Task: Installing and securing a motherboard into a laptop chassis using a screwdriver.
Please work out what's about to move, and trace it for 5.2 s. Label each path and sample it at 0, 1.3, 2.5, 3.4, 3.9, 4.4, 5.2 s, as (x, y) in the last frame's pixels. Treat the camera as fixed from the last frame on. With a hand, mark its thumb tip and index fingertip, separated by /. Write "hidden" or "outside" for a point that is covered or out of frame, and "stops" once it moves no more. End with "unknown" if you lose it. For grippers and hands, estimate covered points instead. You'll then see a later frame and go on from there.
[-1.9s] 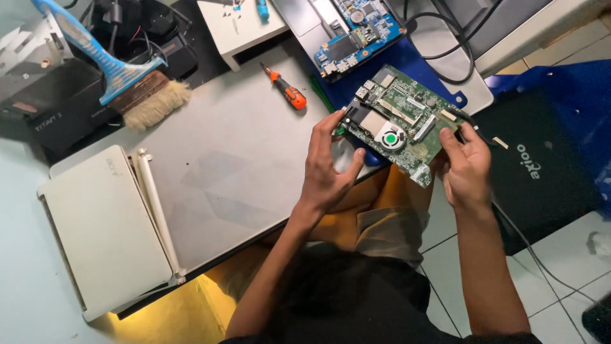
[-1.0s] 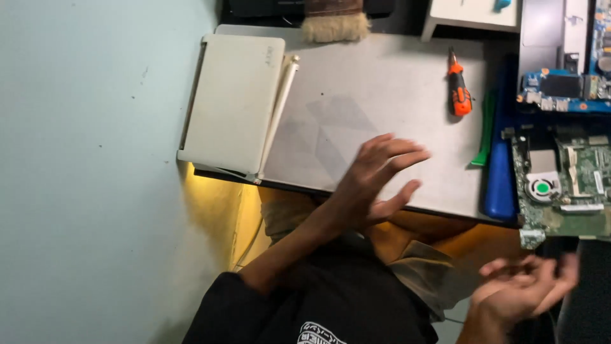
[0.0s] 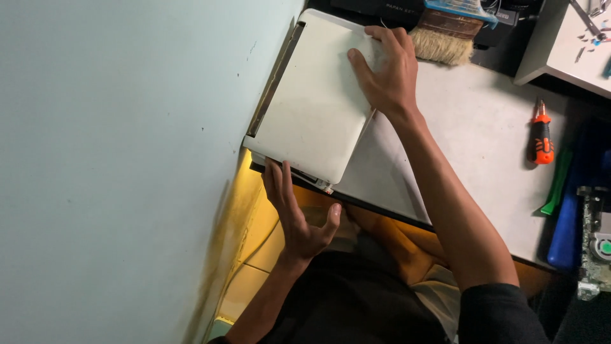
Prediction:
white laptop chassis with screen: (313, 100) (470, 182) (471, 172) (467, 168) (465, 167) (463, 169) (474, 170)
left hand: (336, 205)/(286, 165) (417, 224)/(404, 158) (419, 218)/(403, 149) (417, 213)/(407, 172) (412, 209)/(406, 173) (413, 204)/(407, 171) (438, 208)/(432, 176)
right hand: (354, 53)/(365, 31) (447, 232)/(474, 192) (442, 222)/(458, 176) unknown

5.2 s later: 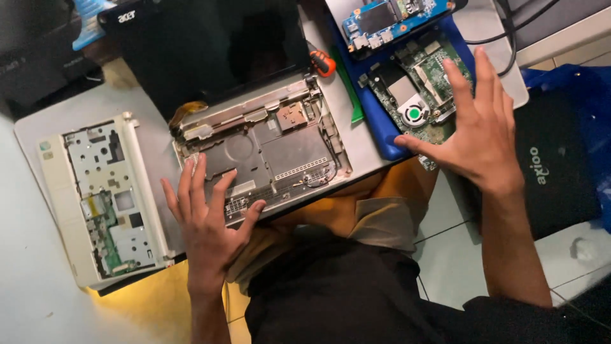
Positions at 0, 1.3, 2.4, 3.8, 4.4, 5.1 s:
green motherboard: (420, 91) (386, 158) (224, 143) (247, 182) (259, 171) (259, 176)
left hand: (261, 199)/(235, 176) (259, 207)/(243, 180) (221, 186)/(172, 183) (197, 194)/(206, 181) (252, 227)/(245, 187) (243, 216)/(243, 180)
right hand: (401, 142)/(447, 55) (381, 212)/(406, 143) (268, 180)/(277, 96) (248, 147)/(242, 160) (280, 108)/(242, 111) (236, 150)/(228, 138)

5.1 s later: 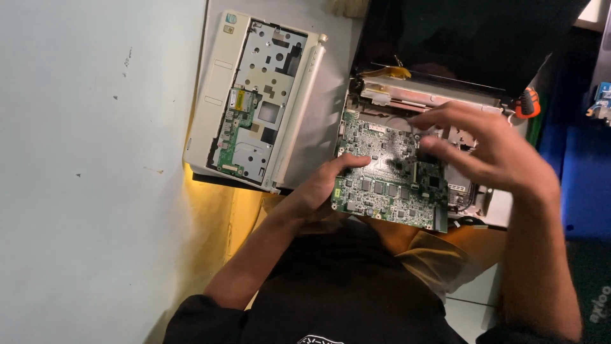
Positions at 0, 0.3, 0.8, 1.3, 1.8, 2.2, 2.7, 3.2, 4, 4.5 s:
green motherboard: (393, 170) (388, 167) (386, 164) (384, 160) (385, 156) (381, 159) (384, 165) (385, 159) (397, 165) (389, 153)
yellow-taped display cable: (393, 73) (393, 73) (393, 73) (393, 73) (332, 43) (375, 42) (385, 56) stops
left hand: (362, 197)/(371, 163) (360, 140)/(389, 152) (355, 151)/(348, 119) (347, 140)/(347, 111) (345, 139)/(345, 111) (345, 141)/(345, 112) (341, 146)/(343, 120) (335, 145)/(333, 113) (347, 156)/(342, 117) (336, 126)/(339, 93)
right hand: (425, 145)/(411, 126) (398, 207)/(388, 131) (394, 226)/(389, 139) (389, 92)/(396, 60) (367, 88)/(347, 70) (379, 73)/(359, 68) (431, 64)/(417, 69) (537, 149)/(480, 143) (450, 189)/(480, 199) (445, 161)/(443, 164)

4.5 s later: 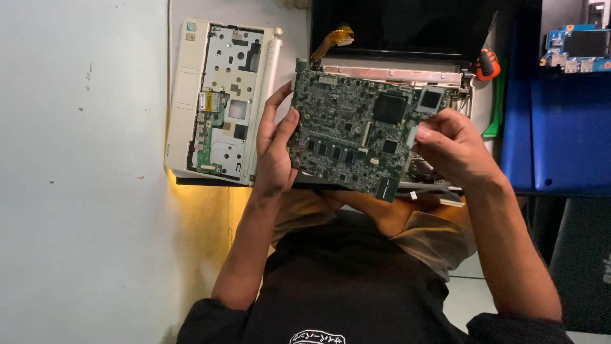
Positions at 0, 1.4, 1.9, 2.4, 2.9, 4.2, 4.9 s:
green motherboard: (355, 132) (347, 129) (344, 105) (353, 105) (385, 131) (372, 132) (367, 129)
left hand: (293, 111)/(293, 79) (326, 116)/(340, 97) (289, 146)/(347, 136) (345, 141)/(349, 141) (345, 125)/(351, 114) (357, 181)/(319, 105) (358, 178)/(311, 106)
right hand: (414, 133)/(414, 137) (345, 148)/(378, 106) (366, 120)/(397, 88) (370, 118)/(399, 78) (470, 127)/(412, 112) (403, 106)/(424, 63) (390, 98)/(399, 66)

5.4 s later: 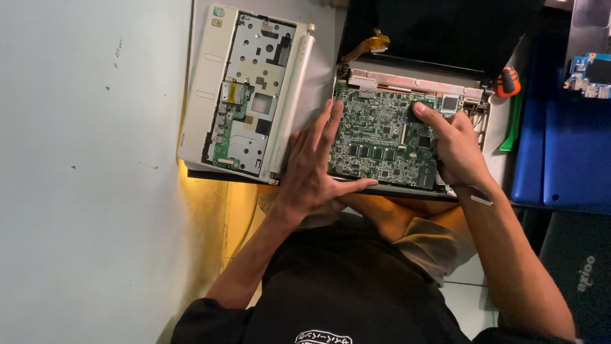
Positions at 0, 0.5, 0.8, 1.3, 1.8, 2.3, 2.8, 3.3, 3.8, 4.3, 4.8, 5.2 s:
orange and black screwdriver: (507, 82) (507, 82) (507, 82) (507, 82) (507, 82) (507, 82) (507, 82) (507, 82) (507, 80) (510, 74) (467, 119) (265, 105)
left hand: (376, 181)/(340, 105) (381, 182)/(348, 115) (380, 182)/(347, 113) (379, 184)/(347, 113) (377, 182)/(347, 115) (387, 179)/(383, 130) (399, 189)/(406, 139) (401, 186)/(406, 138) (398, 185)/(405, 136) (399, 188)/(403, 137) (404, 193)/(405, 133) (405, 179)/(398, 143)
right hand: (414, 103)/(432, 128) (416, 104)/(438, 142) (436, 100)/(421, 119) (433, 107)/(415, 111) (444, 136)/(434, 130) (412, 160)/(422, 123) (491, 170)/(481, 150) (455, 173)/(459, 164) (502, 103)/(510, 98) (498, 92)/(519, 88) (489, 87)/(461, 99) (258, 116)/(262, 92)

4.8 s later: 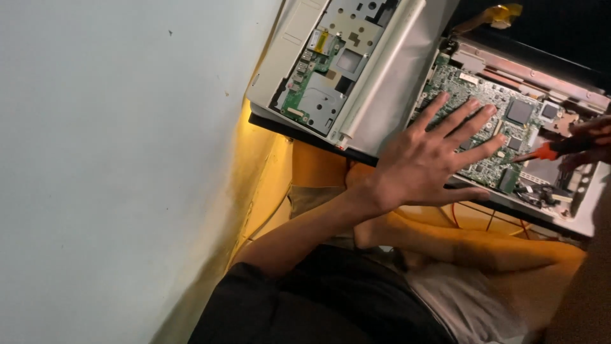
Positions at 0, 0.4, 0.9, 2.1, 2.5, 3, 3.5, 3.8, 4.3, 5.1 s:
orange and black screwdriver: (559, 149) (366, 59) (370, 58) outside (608, 124) (604, 124) (601, 125) (601, 125) (596, 126) (588, 131)
left hand: (486, 203)/(503, 136) (489, 189)/(491, 145) (487, 189)/(508, 135) (530, 122)/(524, 108) (529, 128)/(529, 111) (528, 124)/(525, 116) (534, 123)/(524, 113) (530, 121)/(528, 115) (528, 126)/(517, 117) (535, 121)/(525, 114)
right hand: (608, 111)/(560, 123) (373, 53)/(381, 32) (372, 47)/(382, 31) outside outside outside outside outside outside outside

